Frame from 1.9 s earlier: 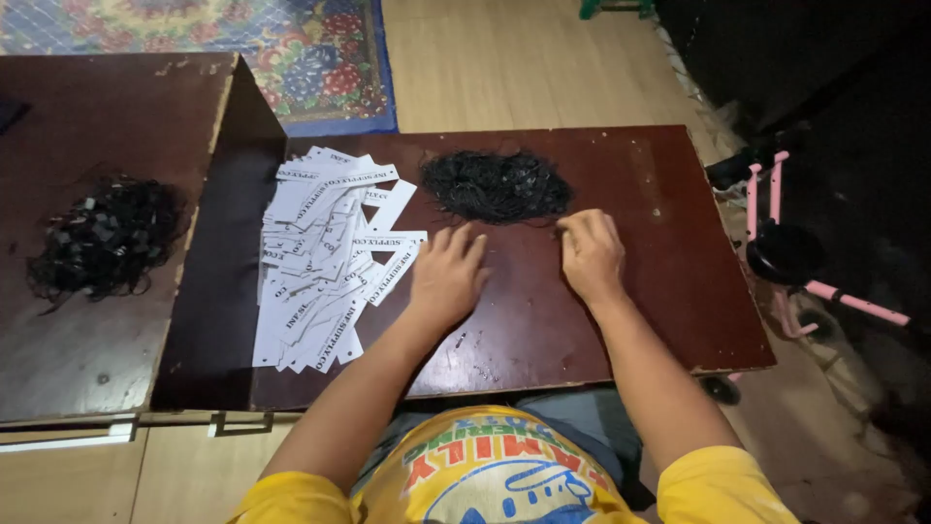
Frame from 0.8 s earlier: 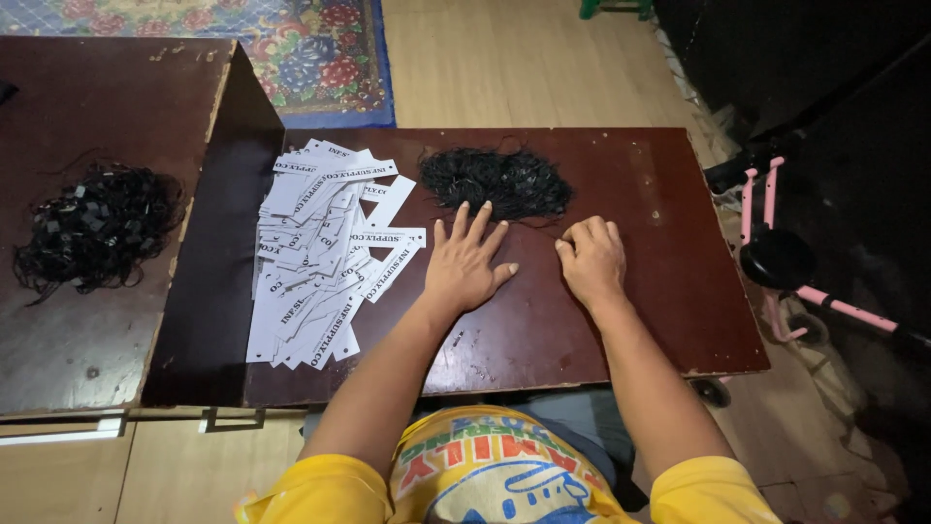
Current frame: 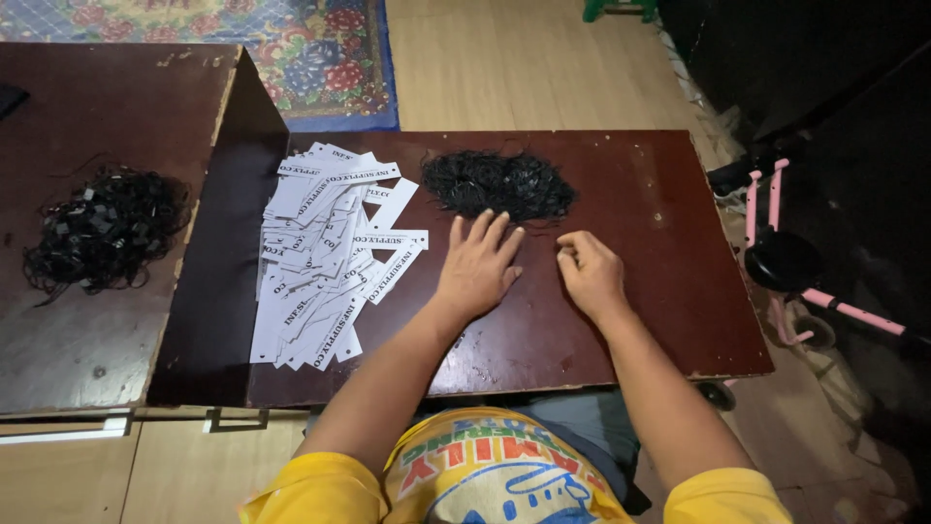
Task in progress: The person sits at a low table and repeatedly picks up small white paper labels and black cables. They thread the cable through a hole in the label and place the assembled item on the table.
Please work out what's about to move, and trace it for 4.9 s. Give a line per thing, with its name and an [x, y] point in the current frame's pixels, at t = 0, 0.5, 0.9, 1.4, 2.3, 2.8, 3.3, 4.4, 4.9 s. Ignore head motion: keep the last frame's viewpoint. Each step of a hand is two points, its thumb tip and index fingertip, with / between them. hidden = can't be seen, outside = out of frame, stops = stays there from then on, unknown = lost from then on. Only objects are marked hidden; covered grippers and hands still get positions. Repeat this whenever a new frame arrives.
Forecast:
left hand: [517, 273]/[522, 231] [534, 260]/[526, 254] [518, 249]/[509, 246] [497, 237]/[487, 232] [467, 229]/[458, 231] [487, 237]/[475, 241] [483, 241]/[476, 246] [453, 210]/[456, 203] [454, 220]/[451, 204]
right hand: [564, 253]/[560, 241] [572, 246]/[574, 238] [606, 240]/[605, 232] [611, 241]/[611, 232] [595, 244]/[591, 235] [546, 243]/[536, 235] [501, 239]/[501, 244] [524, 230]/[522, 221] [524, 231]/[521, 223]

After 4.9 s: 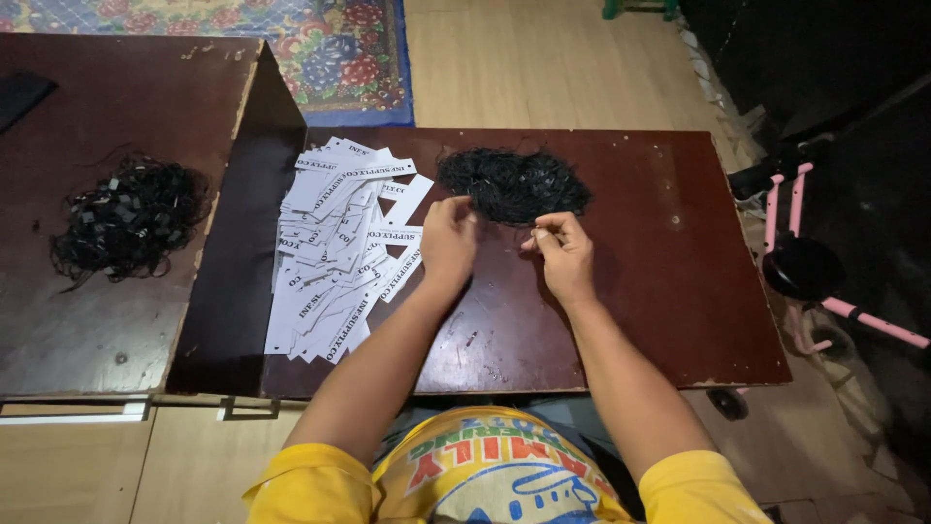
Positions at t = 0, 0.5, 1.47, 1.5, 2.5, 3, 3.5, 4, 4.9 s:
white printed paper label: [402, 271] [402, 271] [402, 271] [402, 271] [402, 271] [402, 271] [419, 255] [406, 273] [484, 292]
thin black cord: [506, 229] [537, 232] [505, 250] [504, 250] [521, 262] [499, 259] [498, 261] [498, 260] [491, 264]
left hand: [470, 219]/[467, 203] [519, 242]/[519, 234] [495, 249]/[500, 240] [494, 250]/[500, 241] [520, 270]/[517, 258] [499, 255]/[496, 267] [431, 258]/[404, 249] [412, 242]/[398, 240] [485, 262]/[481, 251]
right hand: [540, 232]/[537, 224] [558, 225]/[564, 215] [522, 249]/[512, 246] [521, 250]/[509, 249] [527, 251]/[525, 241] [503, 266]/[497, 258] [502, 255]/[499, 259] [504, 256]/[502, 260] [494, 258]/[492, 264]

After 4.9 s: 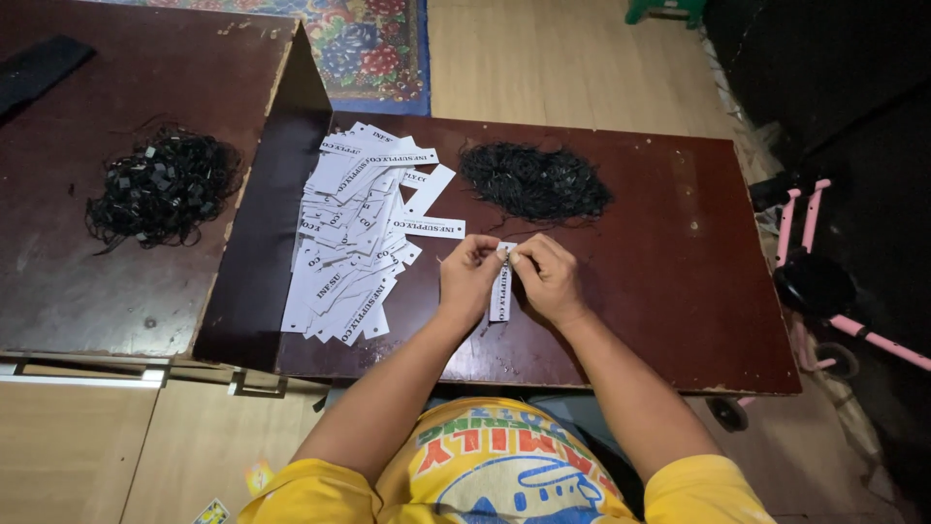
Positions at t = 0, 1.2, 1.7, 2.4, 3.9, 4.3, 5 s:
white printed paper label: [502, 284] [510, 292] [505, 286] [534, 246] [584, 210] [588, 202] [630, 195]
thin black cord: [511, 256] [507, 258] [503, 254] [490, 252] [520, 243] [527, 247] [617, 234]
left hand: [503, 255]/[500, 244] [498, 261]/[503, 252] [493, 256]/[497, 258] [468, 238]/[468, 240] [498, 259]/[494, 266] [504, 260]/[496, 270] [531, 295]/[514, 297]
right hand: [514, 251]/[512, 257] [511, 256]/[510, 259] [509, 260]/[502, 241] [514, 256]/[511, 257] [561, 228]/[555, 227] [573, 227]/[578, 215] [631, 226]/[639, 214]

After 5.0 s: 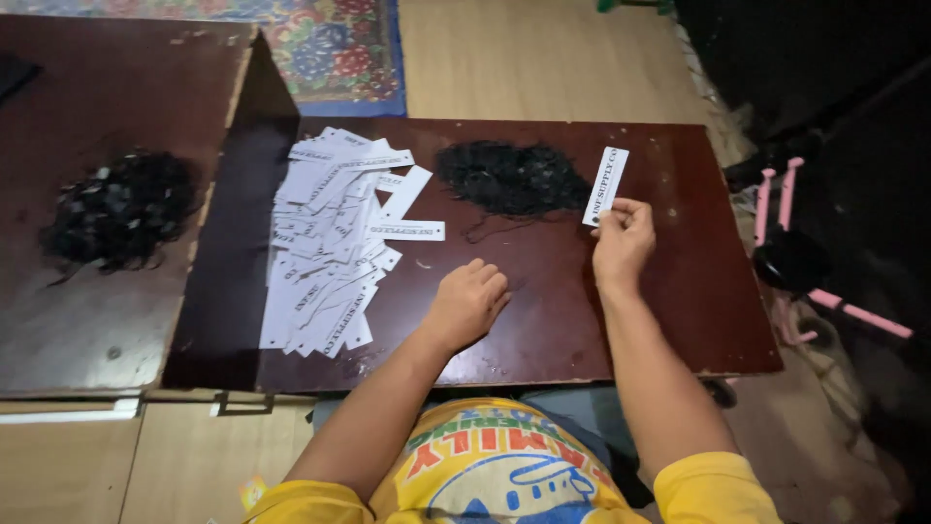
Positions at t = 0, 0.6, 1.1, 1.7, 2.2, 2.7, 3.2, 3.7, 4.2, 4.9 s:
white printed paper label: [605, 186] [639, 187] [654, 184] [640, 189] [641, 181] [632, 166] stops
thin black cord: [595, 226] [623, 234] [645, 240] [646, 242] hidden hidden hidden hidden hidden hidden
right hand: [608, 217]/[615, 205] [652, 207]/[657, 198] [659, 205]/[661, 201] [670, 213]/[670, 202] [653, 213]/[654, 197] [647, 215]/[650, 198] [616, 261]/[627, 246] [626, 210]/[636, 198] [610, 225]/[631, 205] [620, 218]/[641, 189]

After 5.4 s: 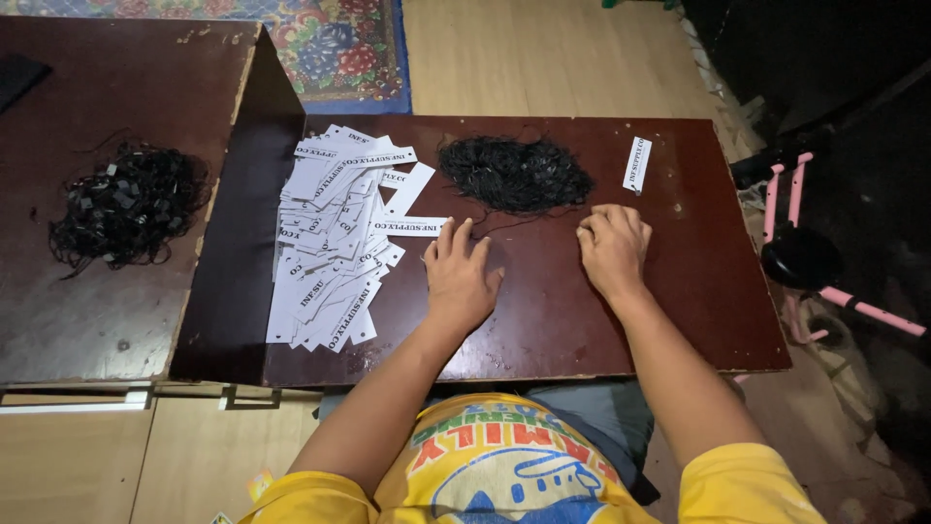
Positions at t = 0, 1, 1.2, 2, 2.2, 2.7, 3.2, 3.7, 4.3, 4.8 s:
white printed paper label: [407, 226] [407, 226] [407, 226] [407, 226] [407, 226] [407, 226] [432, 223] [414, 214] [444, 242] [473, 269]
blank white paper label: [410, 189] [410, 189] [410, 189] [410, 189] [410, 189] [410, 189] [420, 192] [412, 195] [423, 210] [417, 211]
left hand: [499, 272]/[486, 242] [524, 207]/[521, 212] [521, 197]/[518, 204] [503, 262]/[507, 240] [499, 268]/[504, 230] [495, 259]/[496, 224] [428, 224]/[424, 218] [427, 229]/[403, 216] [440, 219]/[426, 193] [470, 236]/[474, 238]
right hand: [581, 233]/[585, 227] [614, 225]/[615, 219] [642, 223]/[642, 216] [533, 261]/[523, 248] [501, 271]/[497, 260] [507, 262]/[505, 265] [521, 249]/[520, 253] stops

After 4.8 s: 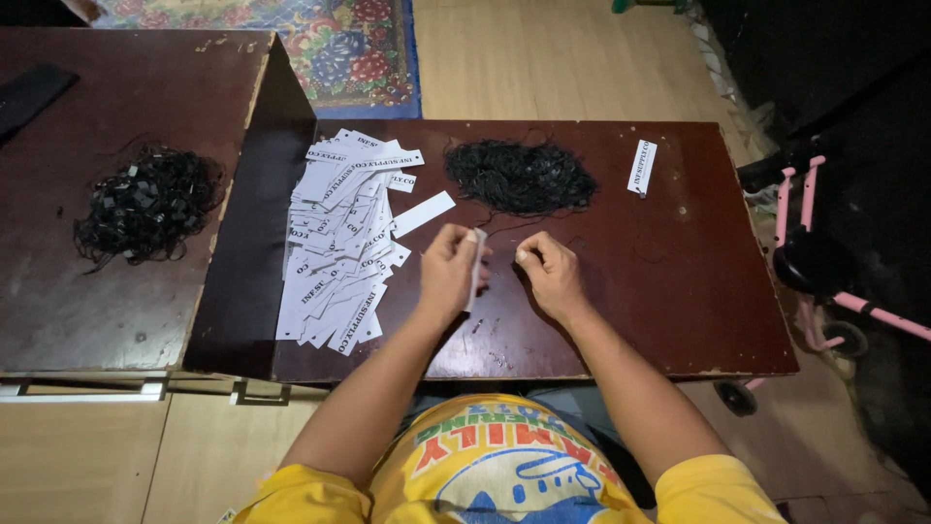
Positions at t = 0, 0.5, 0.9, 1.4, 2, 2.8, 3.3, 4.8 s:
white printed paper label: [476, 269] [503, 257] [508, 260] [495, 297] [498, 302] [483, 297] [488, 300] [515, 290]
thin black cord: [518, 258] [518, 257] [517, 259] [512, 263] [510, 265] [504, 267] [502, 266] [487, 266]
left hand: [473, 237]/[478, 240] [502, 254]/[507, 243] [506, 266]/[514, 249] [503, 267]/[510, 259] [506, 265]/[505, 260] [504, 267]/[507, 263] [488, 255]/[491, 261] [443, 235]/[446, 238]
right hand: [521, 252]/[520, 256] [524, 252]/[522, 255] [522, 254]/[520, 255] [516, 262]/[515, 259] [511, 267]/[509, 265] [508, 270]/[512, 270] [510, 268]/[507, 269] [484, 320]/[520, 292]

